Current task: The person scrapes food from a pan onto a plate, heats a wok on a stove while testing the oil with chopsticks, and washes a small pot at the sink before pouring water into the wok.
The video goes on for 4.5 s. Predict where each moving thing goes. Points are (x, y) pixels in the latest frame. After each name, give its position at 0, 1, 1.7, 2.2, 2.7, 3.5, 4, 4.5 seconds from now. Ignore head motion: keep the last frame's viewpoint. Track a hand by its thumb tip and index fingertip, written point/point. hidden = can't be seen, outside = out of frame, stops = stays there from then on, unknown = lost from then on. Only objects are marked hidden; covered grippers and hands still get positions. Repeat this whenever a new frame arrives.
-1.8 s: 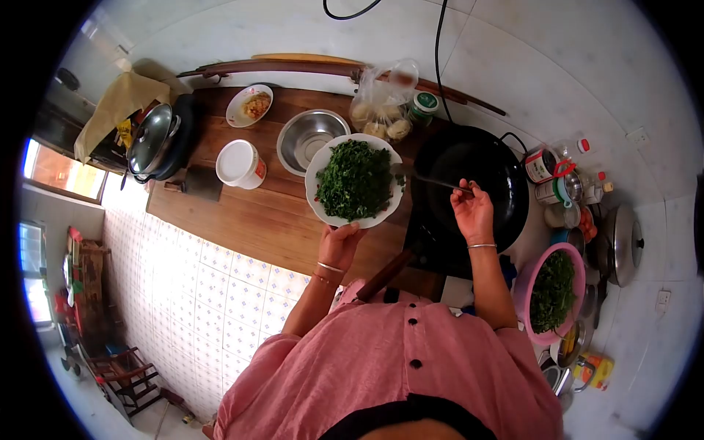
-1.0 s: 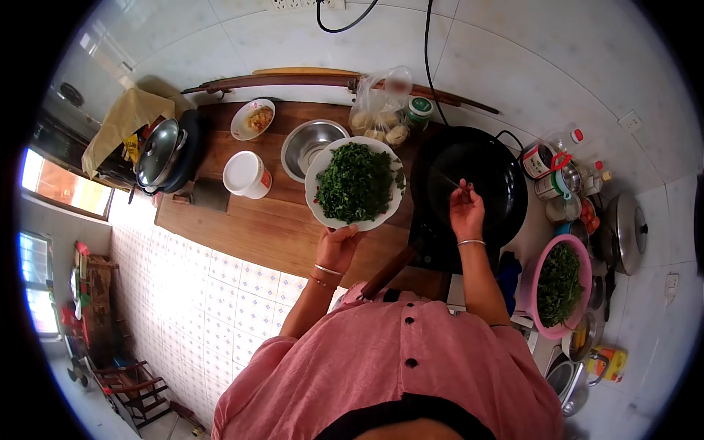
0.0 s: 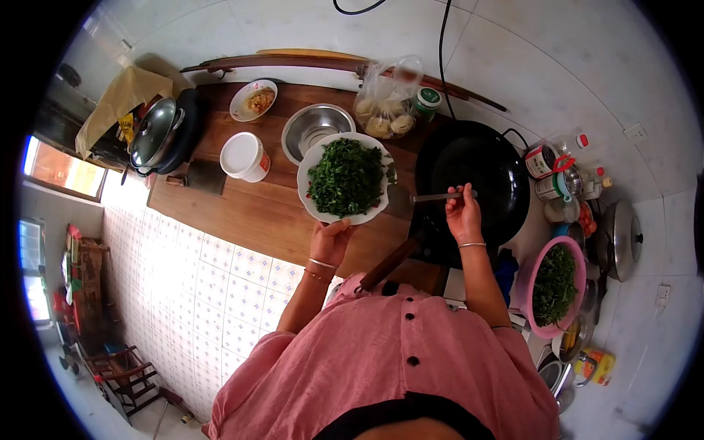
white plate of chopped greens: (345, 178) (267, 211) (275, 212) (279, 208) stops
metal spatula: (425, 198) (314, 200) stops
left hand: (345, 222)/(339, 200) (278, 242)/(270, 229) (284, 239)/(280, 231) (290, 234)/(288, 226) (326, 230)/(330, 226) (426, 235)/(415, 232) (438, 247)/(431, 241) (431, 234)/(433, 213)
right hand: (471, 184)/(461, 190) (343, 183)/(335, 189) (341, 188)/(334, 193) (326, 192)/(322, 202) (324, 194)/(321, 205) (525, 200)/(517, 199) (537, 205)/(538, 204) (537, 213)/(543, 213)

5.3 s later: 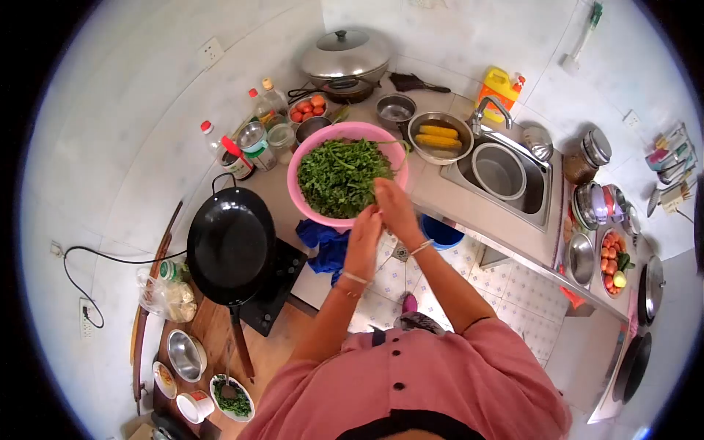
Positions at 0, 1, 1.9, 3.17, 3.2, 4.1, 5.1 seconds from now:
small steel pot with black handle: (396, 109) (395, 114) (495, 111) (509, 167) (510, 166) (511, 157) (241, 218)
left hand: (374, 217)/(377, 204) (402, 132)/(399, 137) (501, 149)/(498, 145) (509, 189)/(512, 194) (510, 189)/(512, 194) (521, 190)/(517, 188) (287, 233)/(281, 227)
right hand: (378, 190)/(377, 182) (402, 142)/(401, 144) (498, 156)/(502, 146) (511, 190)/(510, 189) (512, 189)/(510, 187) (526, 193)/(523, 186) (283, 246)/(278, 245)

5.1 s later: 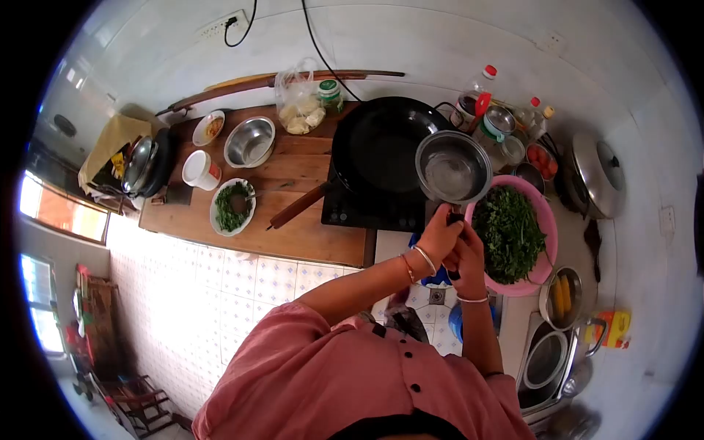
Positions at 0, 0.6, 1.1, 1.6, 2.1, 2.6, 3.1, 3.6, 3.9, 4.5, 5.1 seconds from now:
small steel pot with black handle: (452, 167) (420, 148) (420, 141) (431, 129) (427, 110) (418, 123) (357, 114) (283, 120) (324, 98) (549, 240) (544, 331)
left hand: (463, 225)/(463, 214) (434, 179)/(437, 177) (431, 172)/(435, 172) (435, 161)/(442, 164) (426, 148)/(438, 144) (426, 166)/(430, 162) (370, 152)/(371, 148) (295, 153)/(297, 149) (324, 144)/(327, 134) (518, 289)/(523, 278) (520, 353)/(521, 350)
right hand: (454, 232)/(452, 225) (428, 187)/(423, 181) (422, 180)/(419, 172) (428, 177)/(432, 157) (430, 175)/(434, 141) (420, 172)/(423, 156) (364, 164)/(360, 157) (286, 164)/(283, 161) (316, 157)/(320, 142) (504, 294)/(520, 282) (514, 356)/(520, 348)

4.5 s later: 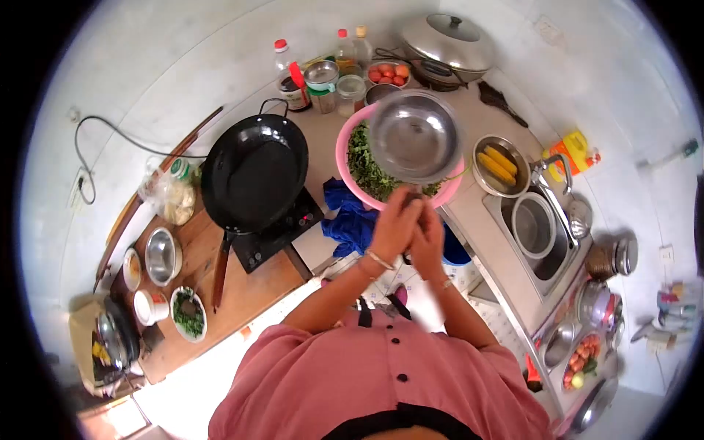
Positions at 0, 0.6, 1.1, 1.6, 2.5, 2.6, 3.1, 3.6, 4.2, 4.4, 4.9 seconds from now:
metal spatula: (195, 289) (195, 289) (195, 289) (195, 289) (195, 289) (195, 289) (195, 289) (195, 289) (194, 292) (189, 296) (168, 292)
small steel pot with black handle: (416, 136) (500, 208) (475, 206) (470, 218) (470, 218) (470, 218) hidden hidden hidden hidden hidden
left hand: (416, 203)/(416, 189) (493, 245)/(493, 240) (481, 241)/(478, 242) (450, 195)/(459, 189) (273, 202)/(290, 185) (260, 208)/(274, 190) (183, 237)/(191, 221) (167, 276)/(169, 263) (178, 315)/(179, 306) (181, 319)/(182, 311) (177, 302)/(179, 295)
right hand: (408, 217)/(417, 194) (489, 252)/(490, 240) (482, 246)/(479, 240) (521, 186)/(506, 175) (358, 151)/(351, 138) (341, 153)/(334, 141) (217, 179)/(221, 172) (173, 240)/(174, 240) (196, 285)/(193, 285) (191, 289)/(189, 288) (169, 284)/(167, 285)

